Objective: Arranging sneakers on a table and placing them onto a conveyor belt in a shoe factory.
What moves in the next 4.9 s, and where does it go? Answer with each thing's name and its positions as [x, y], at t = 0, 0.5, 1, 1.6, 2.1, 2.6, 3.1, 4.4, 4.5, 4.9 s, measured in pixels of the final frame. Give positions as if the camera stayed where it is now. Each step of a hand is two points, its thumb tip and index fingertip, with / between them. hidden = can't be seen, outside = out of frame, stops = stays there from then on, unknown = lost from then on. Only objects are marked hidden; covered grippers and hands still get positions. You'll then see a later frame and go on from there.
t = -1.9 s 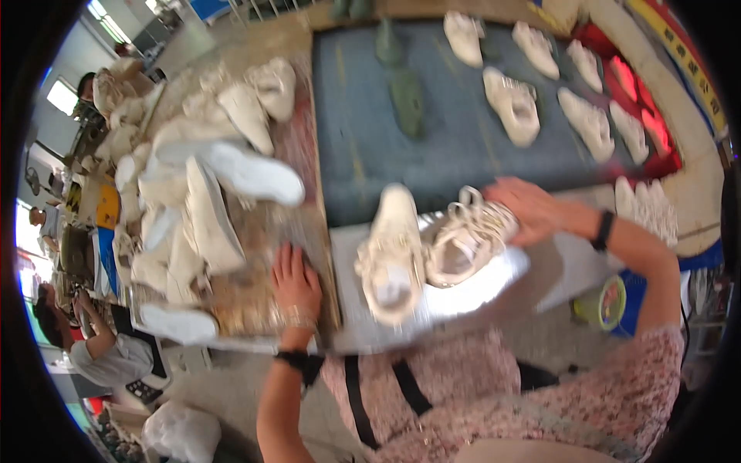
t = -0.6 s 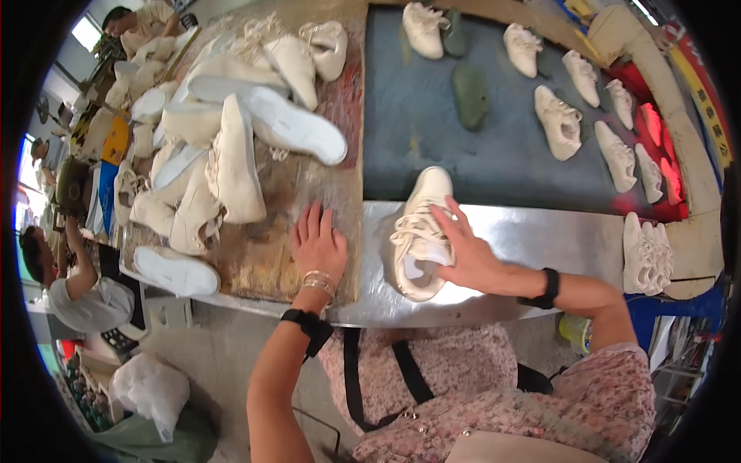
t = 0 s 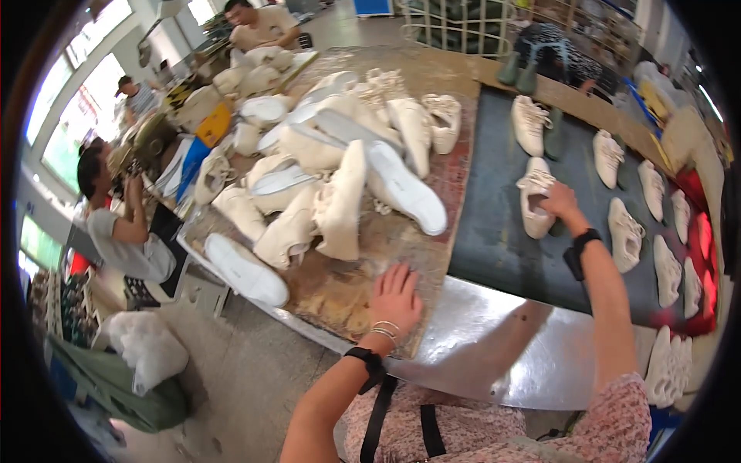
cream lace-up sneaker: [536, 197] [556, 204] stops
cream lace-up sneaker: [405, 188] [411, 187] [496, 285] [364, 231] stops
cream lace-up sneaker: [342, 203] [342, 203] [353, 208] [303, 225] [435, 220] [482, 325] [487, 350] [472, 336] [472, 335] [464, 332]
cream lace-up sneaker: [443, 122] [443, 122] [443, 122] [443, 122] [470, 179] [530, 338] [529, 348] [515, 346] stops
left hand: [412, 296]/[413, 276] [376, 267]/[355, 246] [378, 246]/[358, 228] [328, 284]/[310, 280] [450, 297]/[429, 288] [490, 387]/[482, 373] [452, 344]/[451, 329] [451, 315]/[465, 309] [443, 308]/[464, 305] [442, 319]/[449, 307]
right hand: [548, 202]/[551, 194] [418, 232]/[426, 192] [549, 250]/[539, 263] [400, 170]/[397, 174] [473, 225]/[475, 213] [499, 397]/[507, 378] [553, 345]/[562, 322] [527, 339]/[527, 323] [527, 338]/[526, 322] [536, 339]/[533, 326]

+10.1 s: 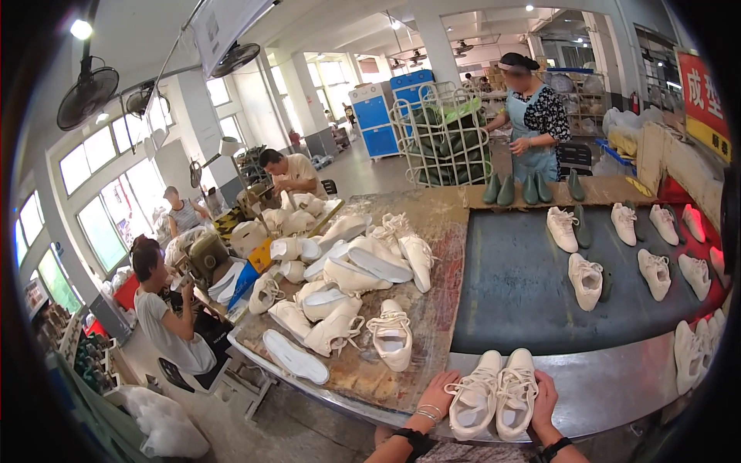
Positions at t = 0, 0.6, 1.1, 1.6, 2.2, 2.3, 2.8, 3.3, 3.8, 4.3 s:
left hand: [456, 394]/[461, 377] [457, 383]/[460, 373] [444, 379]/[445, 362] [445, 377]/[445, 363] [442, 369]/[440, 363] [439, 367]/[436, 362] [428, 372]/[425, 369] [424, 370]/[420, 368] [420, 370]/[423, 365] [417, 371]/[423, 364]

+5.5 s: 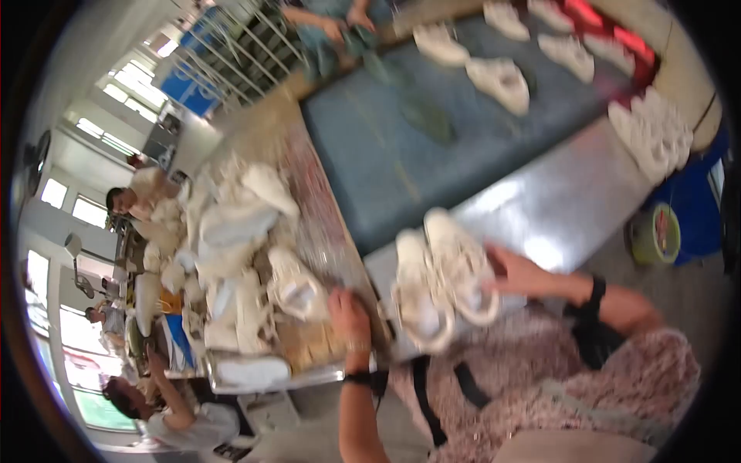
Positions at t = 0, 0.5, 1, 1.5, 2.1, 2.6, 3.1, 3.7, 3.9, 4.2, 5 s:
cream lace-up sneaker: [298, 285] [298, 285] [298, 285] [298, 285] [298, 285] [298, 285] [301, 276] [384, 249] [391, 245] [396, 252] [353, 182]
cream lace-up sneaker: [419, 289] [419, 289] [419, 289] [413, 296] [420, 127] [407, 129] [421, 126] stops
cream lace-up sneaker: [462, 266] [374, 116] [374, 83] [380, 80] stops
left hand: [348, 288]/[346, 280] [356, 314]/[353, 304] [365, 324]/[360, 313] [355, 305]/[352, 294] [360, 309]/[357, 298] [361, 302]/[354, 291] [366, 291]/[359, 278] [361, 300]/[355, 289] [356, 295]/[351, 284] [359, 304]/[354, 293] [361, 304]/[355, 292]
right hand: [483, 285]/[477, 248] [375, 107]/[367, 83] [377, 102]/[368, 84] [441, 306]/[425, 260] [426, 117]/[424, 108] [426, 159]/[409, 149] [313, 278]/[311, 262] [413, 244]/[401, 236] [419, 244]/[412, 239] [423, 253]/[422, 252] [361, 181]/[368, 185]

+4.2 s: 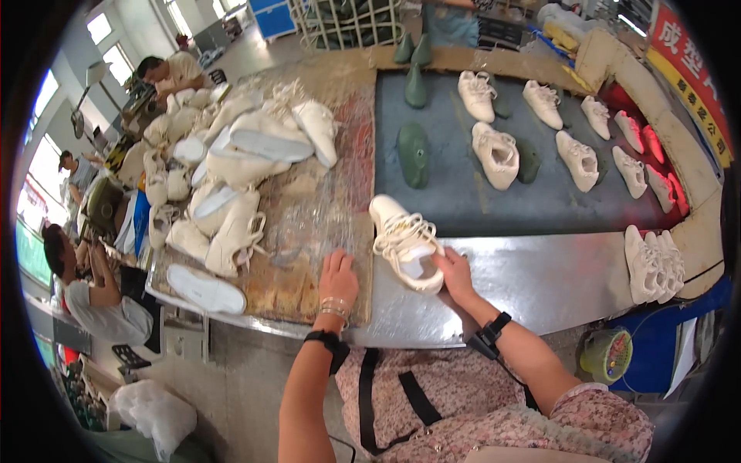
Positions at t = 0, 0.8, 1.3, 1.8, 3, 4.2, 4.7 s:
cream lace-up sneaker: [406, 243] [398, 162] [393, 164] [453, 160] stops
cream lace-up sneaker: [317, 131] [317, 131] [317, 131] [323, 124] [433, 91] stops
cream lace-up sneaker: [206, 289] [206, 289] [206, 289] [206, 289] [206, 289] [365, 298] [361, 283]
cream lace-up sneaker: [271, 141] [271, 141] [271, 141] [271, 141] [268, 138] [416, 274] [412, 274]
left hand: [348, 273]/[349, 260] [351, 273]/[352, 259] [354, 272]/[353, 257] [362, 279]/[362, 260] [273, 284]/[254, 270] [339, 293]/[338, 274] [302, 269]/[294, 242]
right hand: [433, 256]/[430, 255] [412, 165]/[413, 172] [396, 166]/[405, 150] [319, 122]/[336, 117] [269, 143]/[260, 112] [461, 315]/[449, 303] [454, 287]/[437, 281]

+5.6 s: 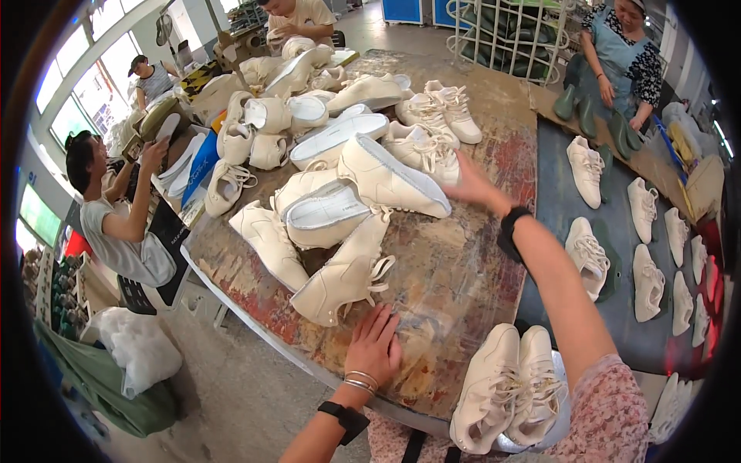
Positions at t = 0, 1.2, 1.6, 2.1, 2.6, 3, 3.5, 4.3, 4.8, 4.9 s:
cream lace-up sneaker: [535, 385] [535, 385] [538, 389] [637, 406] [644, 409] hidden hidden [634, 443] stops
cream lace-up sneaker: [423, 152] [567, 388] [574, 375] [661, 392] [659, 409] hidden hidden [647, 435] stops
cream lace-up sneaker: [425, 117] [425, 117] [425, 117] [425, 117] [425, 117] [425, 117] [418, 125] [579, 307] [518, 426] [518, 426]
left hand: [392, 339]/[395, 319] [378, 318]/[383, 300] [382, 316]/[388, 296] [382, 329]/[383, 309] [373, 321]/[375, 304] [379, 324]/[380, 305] [390, 345]/[390, 325] [383, 322]/[385, 305] stops
right hand: [434, 179]/[448, 154] [585, 365]/[587, 346] [533, 421]/[550, 412] [634, 414]/[636, 415] [637, 424]/[641, 431] [560, 414]/[557, 382] [432, 149]/[451, 135] [602, 342]/[596, 308] [548, 410]/[560, 387] [533, 431]/[544, 409]

